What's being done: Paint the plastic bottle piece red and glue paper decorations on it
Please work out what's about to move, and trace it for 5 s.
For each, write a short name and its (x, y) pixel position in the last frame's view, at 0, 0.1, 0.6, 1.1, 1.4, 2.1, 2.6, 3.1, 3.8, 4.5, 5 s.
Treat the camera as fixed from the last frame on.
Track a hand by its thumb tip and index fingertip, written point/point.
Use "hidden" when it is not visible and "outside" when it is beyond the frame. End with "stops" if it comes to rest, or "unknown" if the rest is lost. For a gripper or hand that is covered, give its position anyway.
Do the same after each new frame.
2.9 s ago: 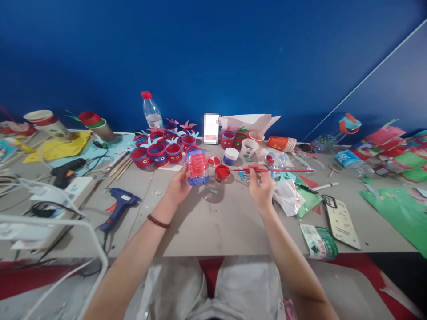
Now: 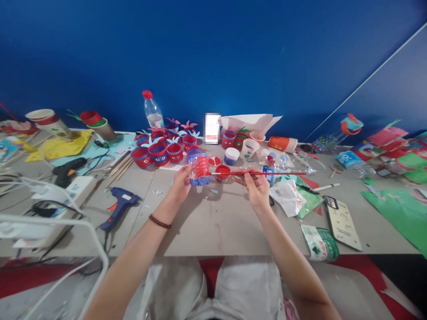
long red paintbrush: (254, 173) (254, 173) (251, 176) (253, 176) (254, 175) (255, 175) (255, 175) (257, 174) (267, 204) (268, 204) (268, 195)
right hand: (246, 174)/(245, 173) (248, 173)/(247, 172) (241, 176)/(237, 176) (243, 175)/(241, 175) (244, 175)/(242, 174) (247, 175)/(245, 175) (246, 175)/(244, 175) (250, 172)/(247, 172) (238, 193)/(234, 187) (240, 192)/(235, 189) (243, 187)/(239, 182)

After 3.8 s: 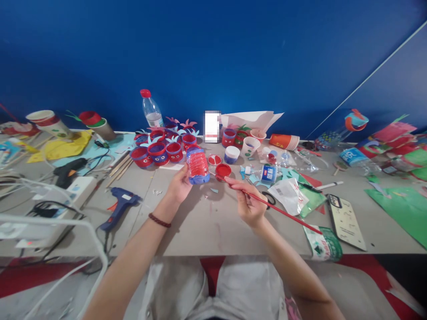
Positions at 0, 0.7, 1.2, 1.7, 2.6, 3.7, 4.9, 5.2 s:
red and blue painted plastic bottle piece: (197, 166) (198, 167) (198, 166) (204, 172) (216, 183) stops
long red paintbrush: (267, 204) (268, 204) (268, 194) (268, 204) (238, 180) (237, 177) (266, 174) (273, 170)
right hand: (238, 192)/(233, 187) (239, 192)/(234, 188) (242, 186)/(238, 182) (249, 189)/(247, 184) (216, 203)/(229, 182) (219, 208)/(226, 178) (250, 174)/(245, 176) (257, 170)/(252, 172)

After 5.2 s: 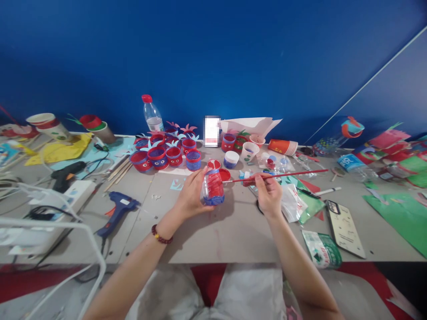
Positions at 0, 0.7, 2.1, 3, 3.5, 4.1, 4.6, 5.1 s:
right hand: (257, 176)/(252, 178) (246, 180)/(243, 181) (255, 176)/(252, 177) (255, 176)/(252, 178) (260, 173)/(258, 175) (250, 180)/(247, 182) (259, 177)/(257, 179) (255, 178)/(253, 180)

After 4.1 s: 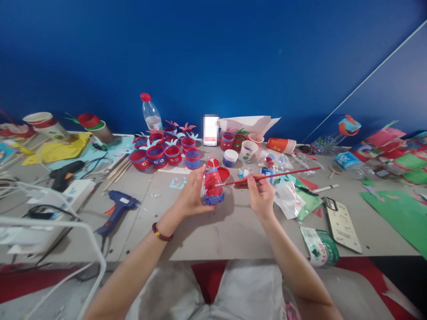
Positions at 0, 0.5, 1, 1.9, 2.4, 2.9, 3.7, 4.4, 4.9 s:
red and blue painted plastic bottle piece: (212, 187) (211, 185) (211, 185) (210, 184) (209, 184) (210, 184) (207, 180) stops
long red paintbrush: (266, 177) (272, 176) (273, 175) (276, 174) (267, 182) (269, 181) (279, 178) (273, 182) (279, 180)
left hand: (215, 203)/(205, 166) (214, 201)/(204, 164) (214, 201)/(203, 165) (213, 198)/(199, 160) (216, 200)/(201, 161) (215, 200)/(202, 162) (212, 196)/(198, 161) stops
right hand: (249, 177)/(246, 179) (258, 175)/(256, 176) (254, 175)/(252, 177) (258, 173)/(257, 175) (240, 186)/(237, 187) (241, 185)/(236, 188) (257, 177)/(254, 178) (249, 181)/(245, 182) (253, 179)/(251, 179)

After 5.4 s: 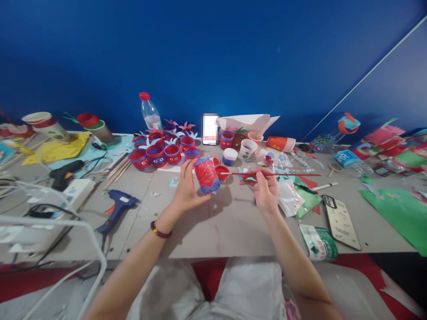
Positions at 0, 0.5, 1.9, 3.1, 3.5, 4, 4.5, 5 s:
red and blue painted plastic bottle piece: (207, 175) (211, 182) (213, 186) (210, 181) stops
long red paintbrush: (268, 174) (264, 175) (267, 173) (267, 174) (278, 172) (270, 174) (269, 175) (276, 173)
left hand: (210, 192)/(198, 160) (211, 201)/(208, 165) (212, 203)/(210, 168) (211, 199)/(206, 164) stops
right hand: (258, 172)/(256, 172) (249, 177)/(247, 179) (256, 172)/(255, 173) (255, 175)/(253, 176) (263, 171)/(261, 173) (257, 175)/(255, 175) (259, 174)/(257, 174) (261, 173)/(259, 174)

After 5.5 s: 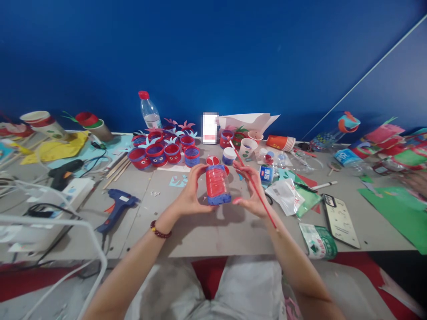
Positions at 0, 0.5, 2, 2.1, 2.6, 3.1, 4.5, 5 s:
red and blue painted plastic bottle piece: (217, 185) (219, 187) (228, 197) (227, 195) (219, 181) (205, 172) (209, 177) (208, 177)
long red paintbrush: (253, 184) (244, 185) (274, 155) (274, 151) (274, 128) (245, 144) stops
left hand: (217, 207)/(208, 166) (219, 213)/(210, 165) (227, 215)/(229, 184) (228, 213)/(229, 182) (221, 198)/(218, 165) (210, 188)/(190, 155) (211, 195)/(200, 158) (211, 194)/(200, 158)
right hand: (234, 198)/(242, 170) (224, 211)/(233, 172) (258, 146)/(252, 146) (257, 142)/(251, 142) (247, 127)/(240, 132) (229, 148)/(226, 152) stops

